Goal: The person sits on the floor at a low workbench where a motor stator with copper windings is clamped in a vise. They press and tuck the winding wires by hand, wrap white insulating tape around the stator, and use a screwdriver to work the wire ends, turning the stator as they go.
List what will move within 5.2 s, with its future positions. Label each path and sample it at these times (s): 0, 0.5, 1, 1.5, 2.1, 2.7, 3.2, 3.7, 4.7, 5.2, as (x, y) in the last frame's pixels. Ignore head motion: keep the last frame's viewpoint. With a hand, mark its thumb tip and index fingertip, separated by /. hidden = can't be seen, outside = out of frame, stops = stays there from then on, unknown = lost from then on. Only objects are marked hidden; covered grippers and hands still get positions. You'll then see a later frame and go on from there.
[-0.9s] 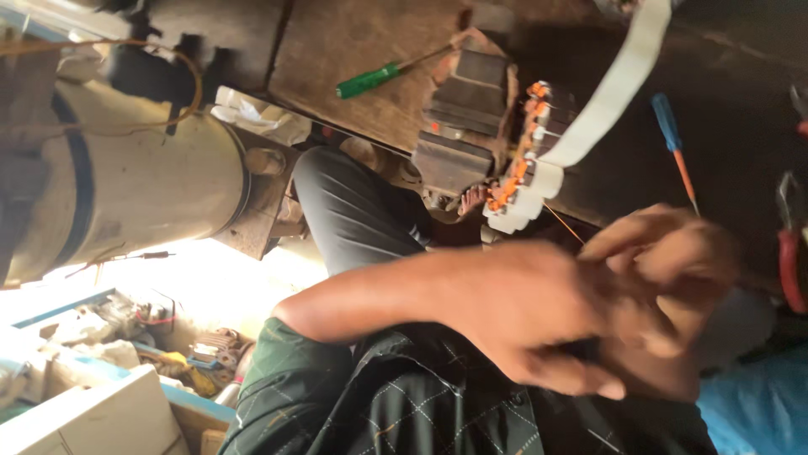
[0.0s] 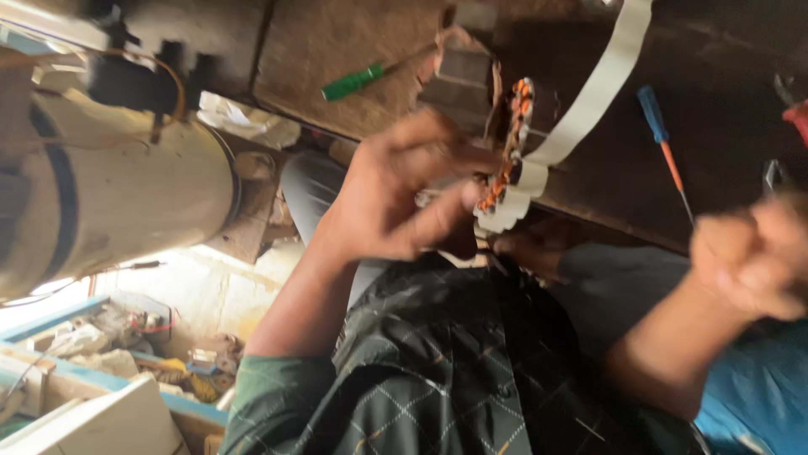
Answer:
thin copper winding wire: hidden hidden (508, 192) hidden hidden hidden hidden (572, 210) (599, 215) (670, 215)
left hand: (513, 222)/(517, 193) (455, 198)/(460, 174) (447, 200)/(449, 183) (470, 219)/(478, 209) (497, 251)/(501, 214) (494, 210)/(492, 199) (536, 258)/(545, 238) (589, 337)/(614, 305) (492, 184)/(522, 156) (509, 181)/(557, 146)
right hand: (687, 260)/(697, 223) (615, 232)/(623, 208) (545, 217)/(538, 202) (547, 227)/(540, 216) (575, 249)/(563, 249) (573, 231)/(562, 224) (615, 255)/(603, 245) (641, 249)/(646, 232) (638, 186)/(634, 189) (727, 220)/(724, 227)

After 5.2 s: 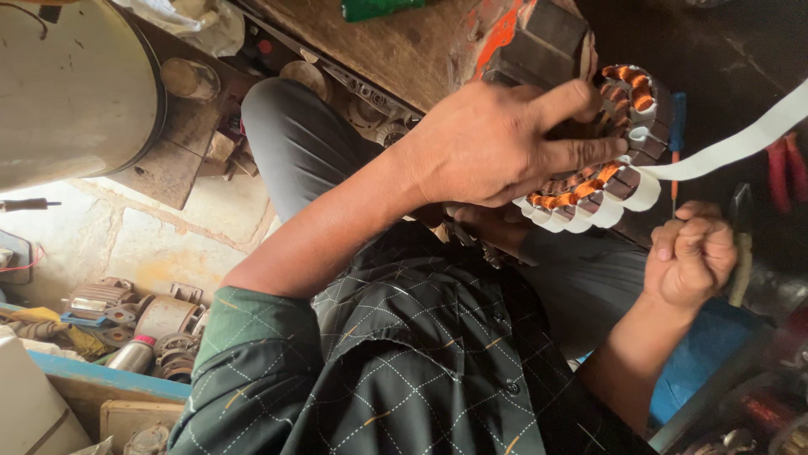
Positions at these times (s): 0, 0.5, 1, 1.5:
thin copper winding wire: (644, 215) (644, 216) (599, 203) (539, 186)
left hand: (549, 169)/(623, 146) (526, 184)/(593, 156) (616, 271)/(668, 237) (530, 186)/(537, 154)
right hand: (692, 228)/(687, 233) (686, 226)/(681, 224) (713, 286)/(707, 276) (570, 214)/(565, 207)

